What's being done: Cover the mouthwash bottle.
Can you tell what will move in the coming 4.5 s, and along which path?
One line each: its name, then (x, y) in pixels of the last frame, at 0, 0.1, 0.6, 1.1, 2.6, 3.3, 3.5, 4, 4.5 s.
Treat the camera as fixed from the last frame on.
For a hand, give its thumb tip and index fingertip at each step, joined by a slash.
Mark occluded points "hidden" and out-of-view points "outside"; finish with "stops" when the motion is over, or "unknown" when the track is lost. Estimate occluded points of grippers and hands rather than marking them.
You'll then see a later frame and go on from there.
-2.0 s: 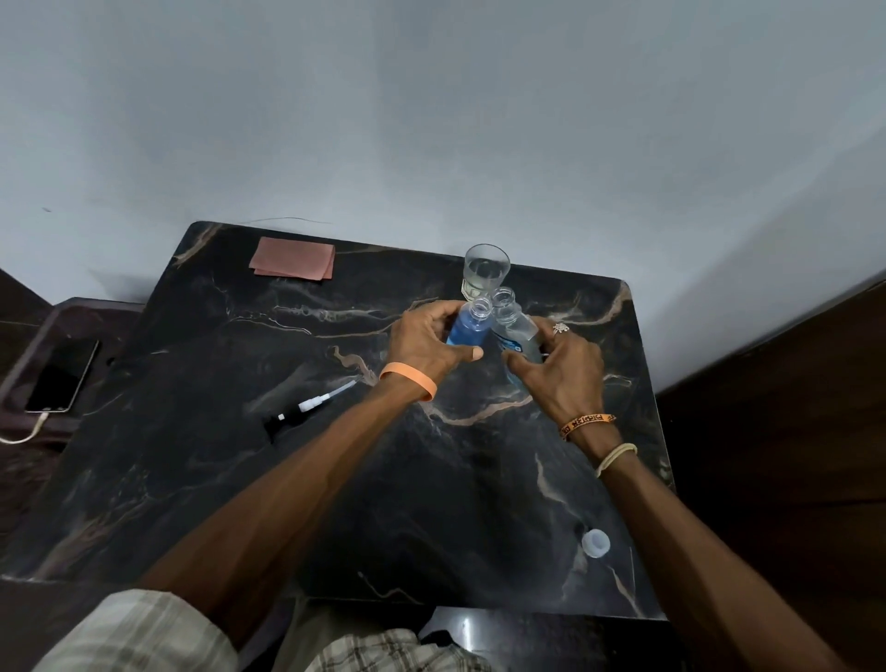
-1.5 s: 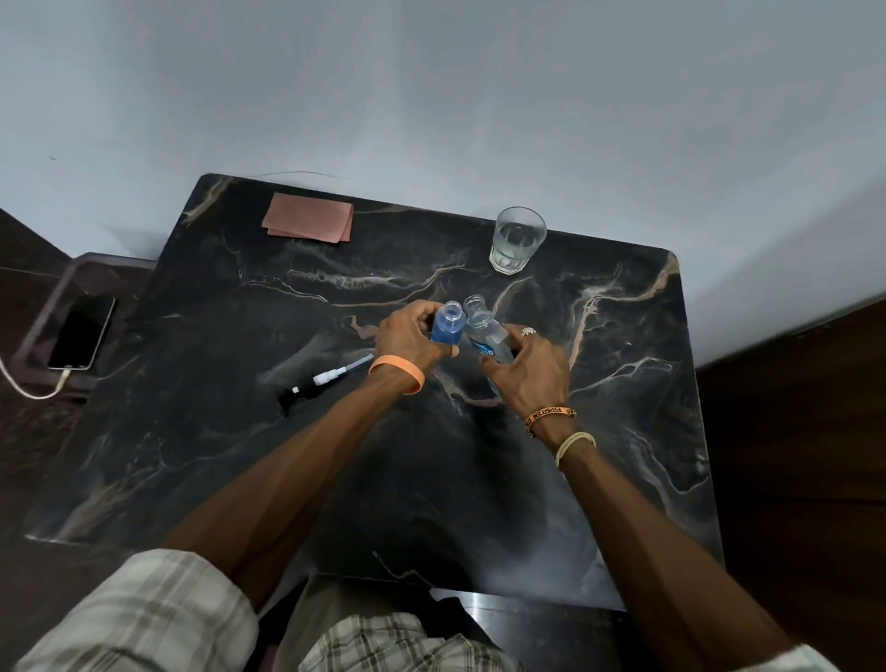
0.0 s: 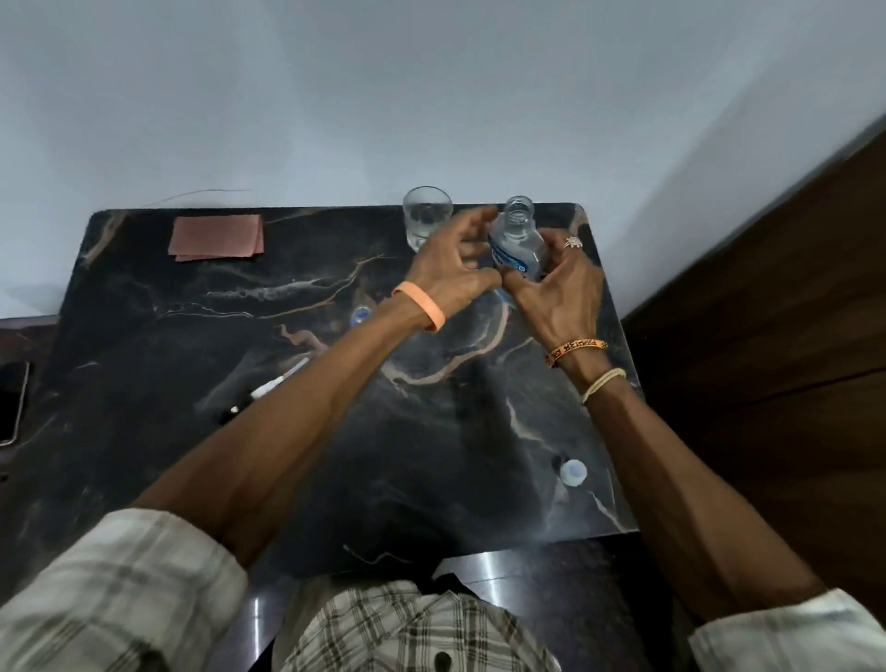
Listerine mouthwash bottle: (516, 247) (550, 266) (563, 358) (560, 363) stops
translucent white mouthwash cap: (572, 472) (572, 472) (572, 472) (572, 472) (579, 355) stops
left hand: (503, 287)/(493, 218) (533, 303)/(526, 240) (584, 386)/(555, 334) (584, 390)/(542, 321) (583, 392)/(561, 333) (583, 388)/(558, 332) (583, 389)/(561, 332) (580, 391)/(562, 334) (581, 391)/(571, 332)
right hand: (503, 265)/(525, 237) (528, 279)/(559, 259) (551, 376)/(571, 361) (565, 443)/(597, 405) (577, 361)/(575, 328) (567, 362)/(574, 326) (570, 359)/(572, 328) (573, 360)/(570, 329) (574, 356)/(568, 339)

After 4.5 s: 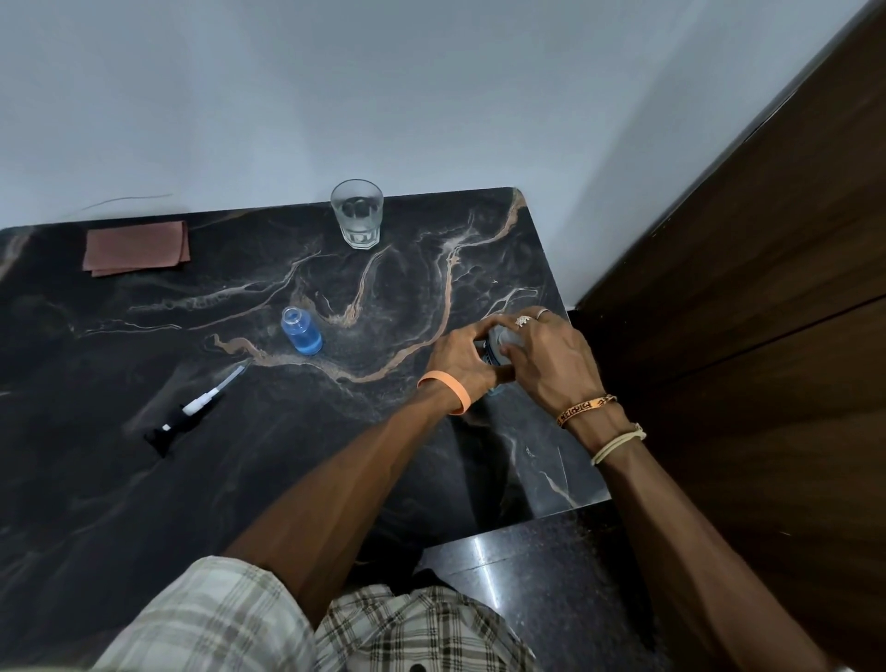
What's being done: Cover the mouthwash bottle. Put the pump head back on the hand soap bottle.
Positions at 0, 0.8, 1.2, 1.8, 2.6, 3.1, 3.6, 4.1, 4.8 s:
left hand: (520, 374)/(506, 315) (526, 370)/(513, 317) (522, 373)/(509, 318) (517, 372)/(505, 319) (517, 368)/(500, 310) (515, 372)/(492, 312) (508, 370)/(485, 327) (204, 384)/(191, 366) (167, 433)/(164, 408)
right hand: (507, 339)/(501, 322) (499, 336)/(496, 323) (496, 336)/(496, 325) (496, 337)/(500, 332) (498, 330)/(513, 321) (491, 329)/(508, 331) (479, 337)/(525, 295) (261, 374)/(262, 356) (184, 441)/(187, 429)

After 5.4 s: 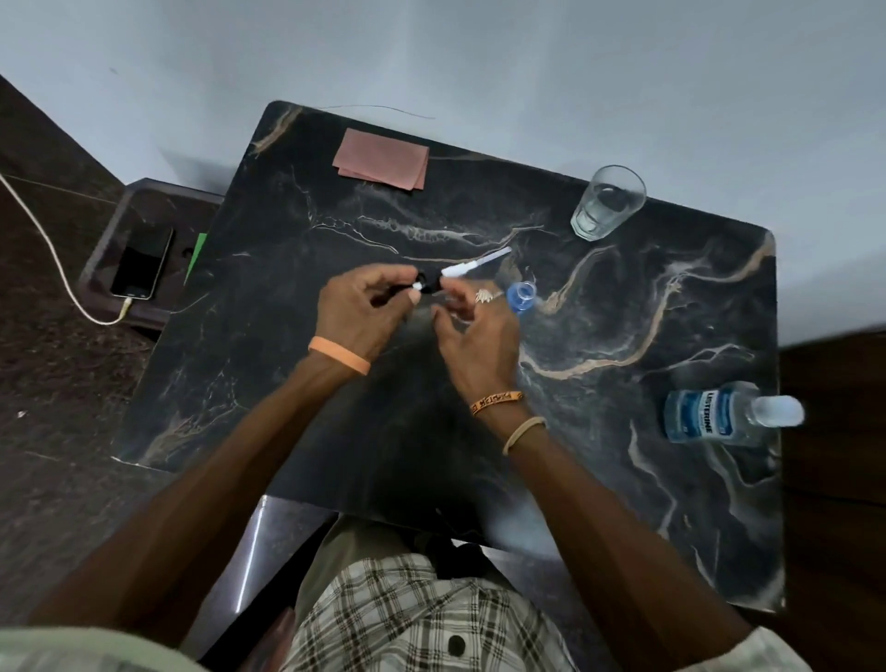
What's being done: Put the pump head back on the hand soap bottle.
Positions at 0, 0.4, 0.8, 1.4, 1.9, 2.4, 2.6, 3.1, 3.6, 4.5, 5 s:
small blue hand soap bottle: (521, 298) (521, 298) (521, 298) (521, 298) (521, 298) (521, 298) (521, 298) (507, 310) (507, 309) (504, 317) (504, 317)
black pump head with white tube: (431, 280) (562, 213) (597, 223) (577, 243) (557, 258) (539, 269) (540, 277) (527, 287) (524, 287) (521, 280) (520, 280)
left hand: (414, 295)/(412, 273) (590, 194)/(561, 176) (644, 187)/(625, 186) (618, 218)/(598, 215) (582, 239)/(574, 235) (566, 246)/(560, 240) (561, 259)/(550, 250) (545, 269)/(539, 258) (544, 267)/(529, 245) (530, 297)/(527, 276) (526, 304)/(519, 289)
right hand: (437, 309)/(443, 279) (547, 219)/(566, 197) (582, 229)/(588, 232) (562, 252)/(568, 256) (544, 266)/(547, 265) (522, 280)/(541, 255) (520, 287)/(531, 277) (508, 304)/(518, 287) stops

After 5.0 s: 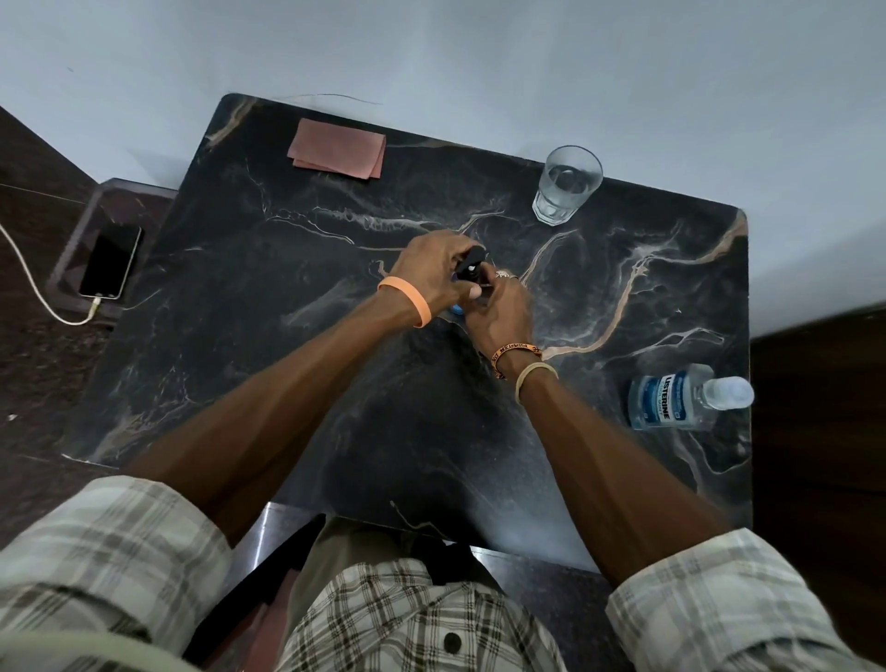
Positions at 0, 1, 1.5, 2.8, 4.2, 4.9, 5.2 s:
left hand: (475, 290)/(467, 275) (483, 287)/(480, 219) (484, 292)/(482, 227) (489, 288)/(474, 227) (484, 282)/(478, 237) (480, 287)/(480, 253) (477, 286)/(475, 272)

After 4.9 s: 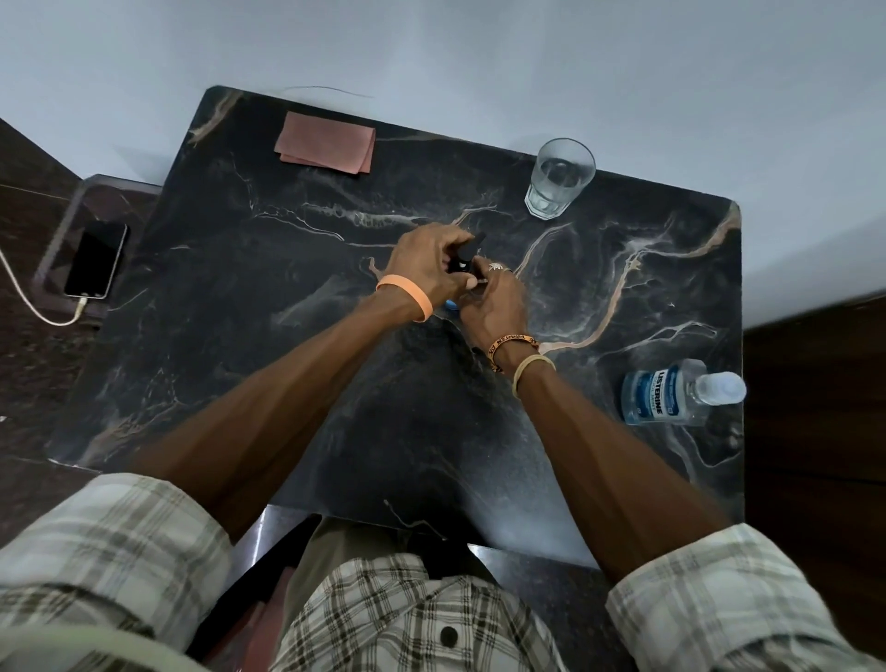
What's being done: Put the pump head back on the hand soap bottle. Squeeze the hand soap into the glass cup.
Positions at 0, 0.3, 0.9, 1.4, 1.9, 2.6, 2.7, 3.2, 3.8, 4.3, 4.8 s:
clear glass cup: (558, 179) (558, 179) (558, 179) (558, 179) (560, 176) (434, 9) (370, 39) (272, 263) (298, 341) stops
left hand: (472, 284)/(471, 249) (469, 283)/(466, 268) (462, 284)/(460, 206) (490, 209)/(476, 146) (534, 200)/(545, 175) (421, 89)/(390, 4) (354, 116)/(329, 42) (270, 315)/(248, 260) (283, 384)/(275, 336) (286, 402)/(258, 357) (405, 383)/(399, 356)
right hand: (456, 291)/(456, 275) (457, 290)/(457, 276) (459, 301)/(511, 245) (537, 207)/(613, 180) (532, 196)/(579, 173) (400, 73)/outside (342, 104)/(413, 7) (255, 311)/(288, 241) (293, 380)/(312, 320) (322, 390)/(345, 304) (440, 325)/(471, 302)

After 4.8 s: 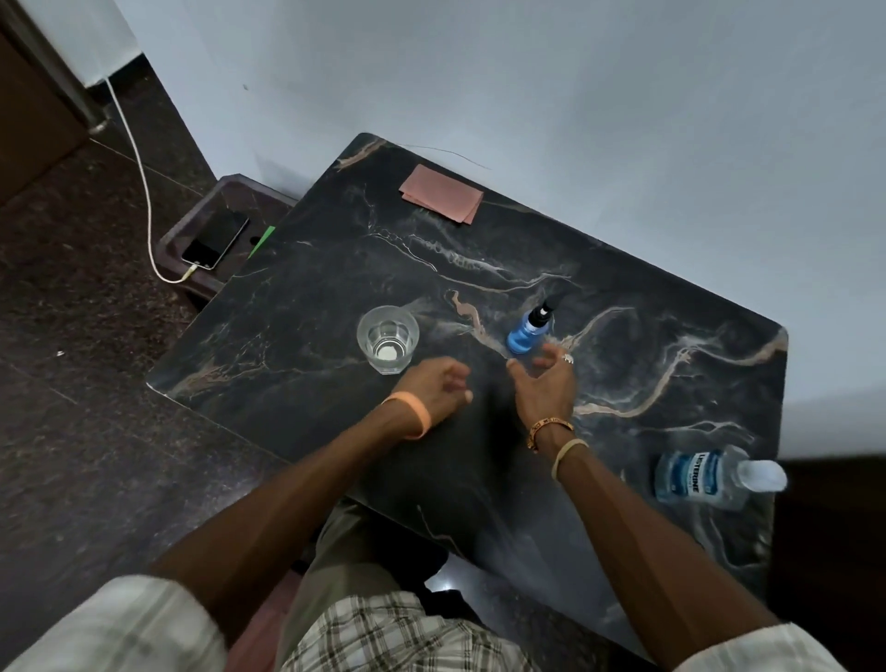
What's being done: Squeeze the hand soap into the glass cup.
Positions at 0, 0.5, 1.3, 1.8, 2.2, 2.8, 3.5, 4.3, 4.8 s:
small blue hand soap bottle: (525, 337) (534, 329) (499, 315) (433, 376) (427, 376) stops
black pump head with white tube: (541, 314) (541, 314) (522, 271) (413, 341) (406, 348) (406, 354) (405, 353) (406, 347) (413, 341)
left hand: (468, 399)/(465, 376) (504, 340)/(523, 317) (504, 335)/(499, 293) (347, 342)/(333, 321) (362, 340)/(359, 325) (363, 341)/(357, 324) (363, 342)/(356, 323) (363, 341)/(355, 323) (358, 349)/(342, 330)
right hand: (509, 358)/(539, 346) (513, 332)/(542, 314) (492, 276)/(543, 234) (395, 370)/(412, 300) (393, 374)/(396, 313) (396, 379)/(396, 323) (396, 374)/(396, 324) (395, 371)/(396, 312) (409, 381)/(418, 311)

